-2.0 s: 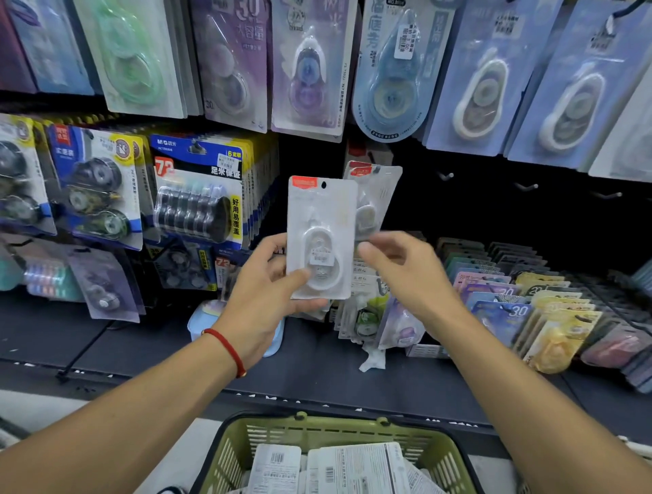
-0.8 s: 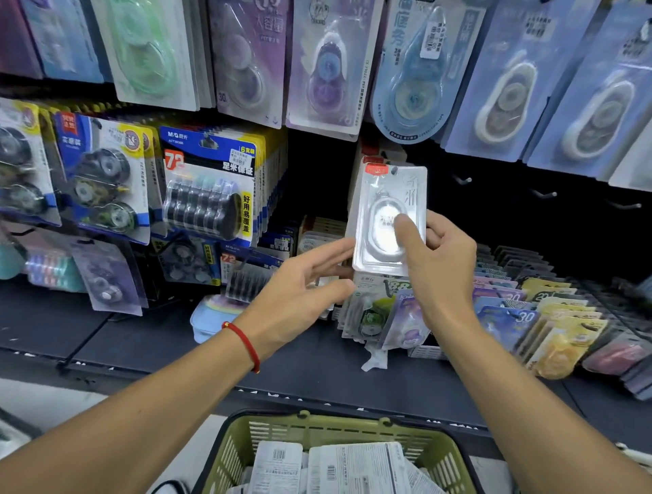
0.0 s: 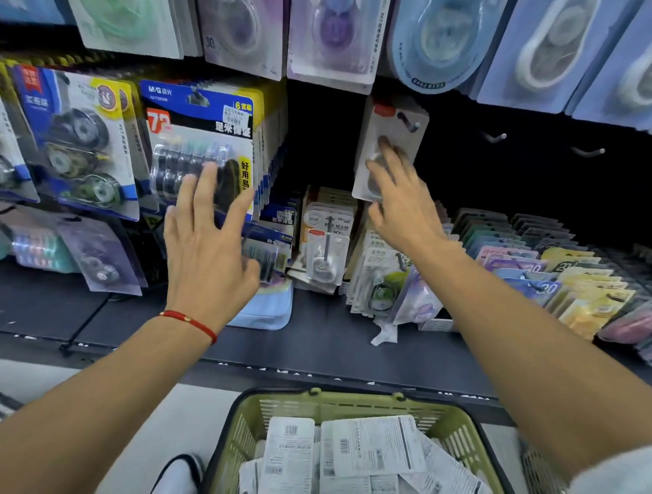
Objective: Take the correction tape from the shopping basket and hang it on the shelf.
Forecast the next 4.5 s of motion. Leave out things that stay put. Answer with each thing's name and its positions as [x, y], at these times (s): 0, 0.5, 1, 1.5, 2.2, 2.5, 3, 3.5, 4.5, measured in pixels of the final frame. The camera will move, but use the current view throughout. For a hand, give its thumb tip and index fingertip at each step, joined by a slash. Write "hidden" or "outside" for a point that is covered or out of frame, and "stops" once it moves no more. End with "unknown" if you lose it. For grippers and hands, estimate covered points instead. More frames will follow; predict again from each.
white correction tape pack: [389, 153] [389, 171] [389, 171] [389, 171] [389, 171] [389, 171] [389, 171] [389, 171] hidden
white correction tape pack: hidden hidden hidden outside [368, 444] [291, 452] [264, 419] [340, 373] [267, 181]
white correction tape pack: hidden hidden hidden hidden [407, 488] [317, 471] [293, 427] [351, 373] [310, 212]
white correction tape pack: hidden hidden hidden hidden hidden [367, 460] [390, 436] [380, 408] [412, 189]
left hand: [238, 265]/[244, 197] [285, 440]/[313, 400] outside outside [368, 433]/[368, 430] [320, 484]/[309, 447] [298, 436]/[279, 405] [387, 428]/[366, 372] [315, 213]/[294, 195]
right hand: [379, 203]/[372, 165] [400, 306]/[388, 299] outside [422, 493]/[419, 490] [416, 438]/[421, 448] [374, 445]/[373, 416] [422, 406]/[417, 423] [385, 328]/[393, 329] [421, 208]/[429, 192]

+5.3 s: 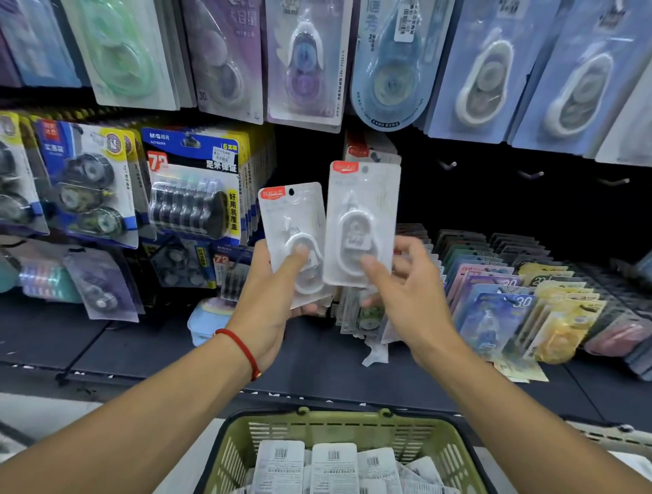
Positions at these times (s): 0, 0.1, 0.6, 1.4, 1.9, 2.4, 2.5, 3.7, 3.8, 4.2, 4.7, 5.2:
white correction tape pack: [295, 242] [292, 241] [288, 224] [379, 208] [370, 194] stops
white correction tape pack: [361, 224] [372, 209] [373, 205] hidden hidden hidden hidden hidden hidden hidden hidden hidden
white correction tape pack: hidden hidden hidden hidden hidden hidden hidden outside [249, 491] [258, 486] [269, 477] [213, 459]
white correction tape pack: hidden hidden hidden hidden hidden hidden hidden outside outside [331, 452] outside [243, 464]
left hand: [306, 245]/[299, 234] [297, 248]/[293, 232] [287, 241]/[278, 224] [355, 276]/[343, 219] [243, 274]/[242, 220] [256, 299]/[267, 252] [273, 351]/[291, 315] outside outside/[244, 493] [266, 471]/[261, 469] outside [241, 493]/[238, 461]
right hand: [364, 255]/[377, 244] [375, 239]/[387, 229] [372, 243]/[397, 232] [402, 211]/[393, 224] [347, 255]/[348, 217] [361, 269]/[354, 242] [350, 318]/[342, 305] outside/[324, 483] outside/[325, 491] [351, 414]/[351, 437] [326, 434]/[319, 460] outside

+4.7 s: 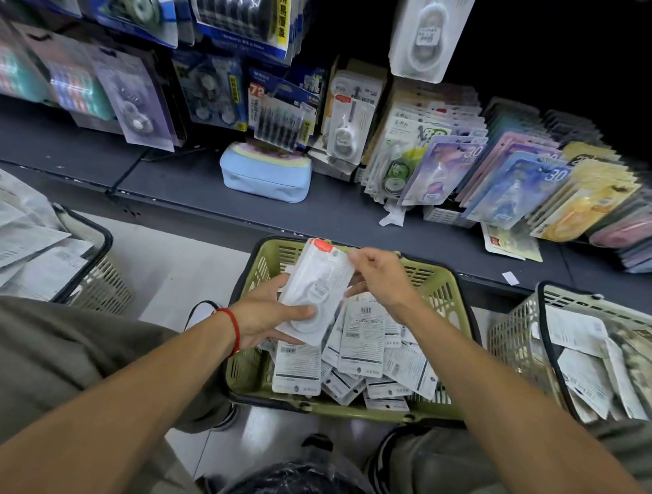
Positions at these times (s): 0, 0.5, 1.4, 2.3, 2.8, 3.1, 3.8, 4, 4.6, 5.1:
white correction tape pack: [301, 273] [256, 255] [265, 246] [329, 11] outside outside outside [299, 0] outside outside
white correction tape pack: [317, 291] [279, 265] [281, 249] outside outside outside outside outside outside outside
white correction tape pack: [363, 336] [379, 315] [308, 272] [396, 15] outside outside [445, 27] [460, 19] [457, 5] outside
white correction tape pack: hidden hidden hidden [435, 64] [456, 24] [457, 13] hidden hidden hidden hidden
left hand: [315, 314]/[311, 289] [279, 279]/[275, 261] [305, 275]/[293, 259] [405, 76]/[380, 40] [375, 40]/outside [366, 27]/outside [390, 59]/[358, 25] [364, 58]/[339, 20] [359, 42]/[336, 8] [357, 42]/[329, 12]
right hand: [349, 252]/[341, 268] [356, 307]/[354, 305] [383, 308]/[375, 294] [454, 79]/[444, 84] [458, 58]/[463, 53] [466, 29]/[467, 31] [440, 58]/[445, 66] [461, 43]/[465, 52] [455, 20]/[456, 45] [428, 81]/[450, 41]

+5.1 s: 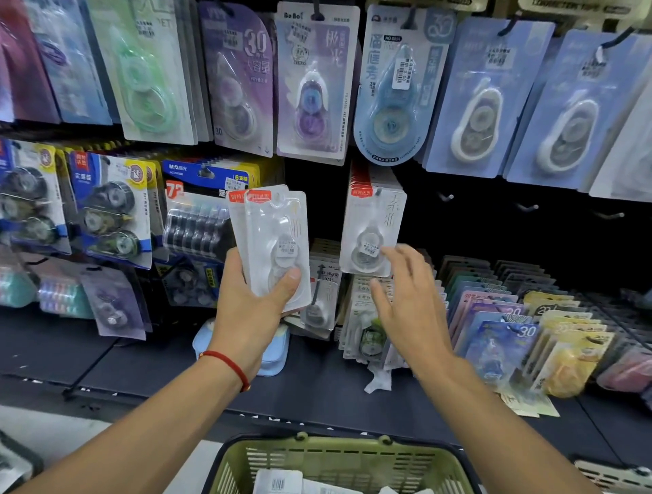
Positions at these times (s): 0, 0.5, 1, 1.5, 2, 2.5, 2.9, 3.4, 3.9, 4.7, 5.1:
white correction tape pack: [238, 229] [280, 246] [349, 270] [355, 268] [409, 273] [464, 248] [437, 225] [423, 210] [435, 237] stops
white correction tape pack: [278, 250] [333, 264] [471, 253] [490, 244] [507, 202] [507, 202] hidden hidden hidden hidden hidden
green shopping basket: [341, 472] [341, 472] [341, 472] [341, 472] [341, 472] [341, 472] [341, 472] [341, 472] outside outside outside
left hand: [298, 270]/[273, 250] [337, 294]/[313, 262] [344, 289]/[340, 268] [341, 287]/[340, 264] [393, 291]/[380, 269] [422, 284]/[418, 248] [374, 296]/[386, 245] [341, 319]/[356, 278] outside/[198, 483] outside/[313, 451] outside/[315, 453]
right hand: [371, 281]/[384, 248] [354, 291]/[348, 277] [452, 277]/[450, 275] [477, 255]/[468, 257] [410, 286]/[401, 289] [469, 253]/[459, 250] [431, 273]/[432, 238] [425, 261]/[419, 236] outside/[486, 486] outside/[581, 477] outside/[519, 482]

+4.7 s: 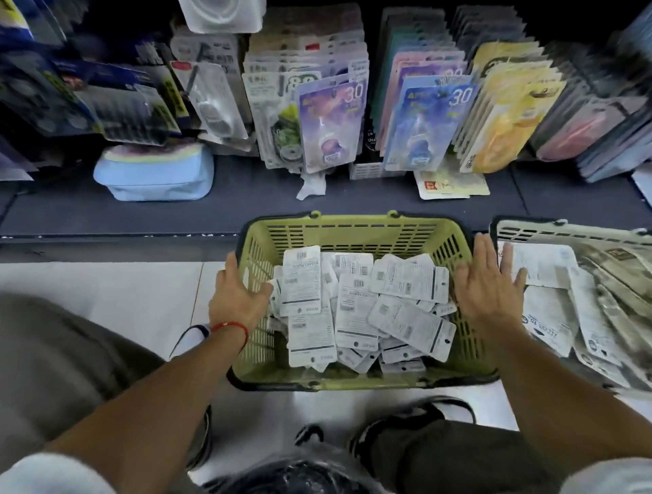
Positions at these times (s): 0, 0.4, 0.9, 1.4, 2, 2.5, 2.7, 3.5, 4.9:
white correction tape pack: [410, 279] [410, 279] [402, 258] [336, 275] [331, 271] [316, 250] [332, 240] [288, 233] outside
white correction tape pack: [412, 327] [412, 327] [412, 327] [401, 309] [355, 292] [338, 274] [349, 278] [314, 286] outside
white correction tape pack: hidden hidden hidden hidden [409, 279] [434, 255] [394, 265] [334, 248] outside
white correction tape pack: hidden hidden hidden hidden hidden [443, 299] [443, 299] [431, 271] outside
green shopping basket: [359, 301] [342, 306] [281, 84] stops
left hand: [268, 280]/[236, 253] [277, 282]/[239, 254] [383, 286]/[389, 227] [337, 288]/[337, 266] [351, 301]/[345, 283] [332, 284]/[329, 256] [355, 271]/[354, 258] [326, 245]/[323, 234] outside
right hand: [465, 263]/[484, 237] [428, 284]/[430, 249] [411, 264]/[430, 267] [424, 340]/[400, 307] [391, 267]/[394, 239] [429, 226]/[430, 233] [400, 220]/[402, 230] [428, 257]/[425, 263] outside

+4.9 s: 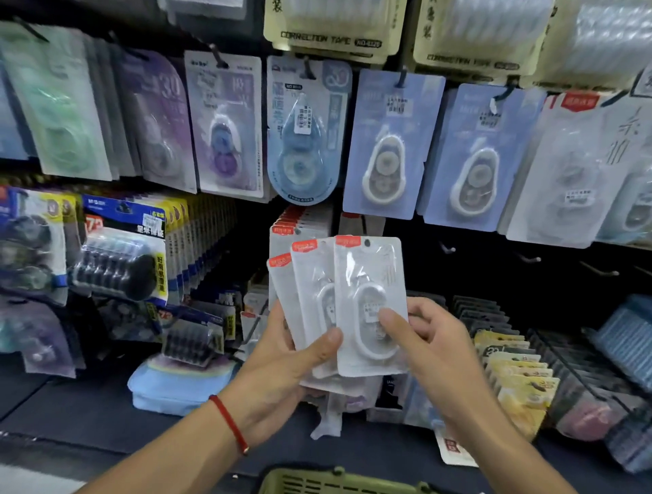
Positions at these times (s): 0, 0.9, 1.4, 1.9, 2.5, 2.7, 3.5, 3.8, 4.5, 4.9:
white correction tape pack: [286, 295] [260, 275] [234, 261] [240, 261] [283, 288] [279, 286] [363, 293] [362, 284] [362, 237] [358, 247]
white correction tape pack: [304, 336] [287, 292] [285, 291] [292, 291] [365, 292] [369, 293] hidden hidden hidden hidden
white correction tape pack: [317, 295] [324, 307] [370, 288] [362, 276] hidden hidden hidden hidden hidden hidden
white correction tape pack: [371, 306] [366, 247] hidden hidden hidden hidden hidden hidden hidden hidden
left hand: [343, 336]/[326, 287] [330, 348]/[292, 279] [291, 311]/[259, 263] [296, 311]/[263, 271] [302, 322]/[291, 285] [292, 320]/[286, 287] [332, 345]/[329, 295] [314, 341]/[320, 292] [293, 341]/[306, 277] [289, 355]/[305, 307]
right hand: [384, 310]/[382, 307] [344, 323]/[341, 321] [373, 304]/[385, 295] [366, 319]/[386, 303] [370, 304]/[375, 296] [379, 293]/[380, 289] [374, 299]/[369, 296] [370, 315]/[387, 293] [362, 292]/[348, 248] [367, 305]/[357, 283]

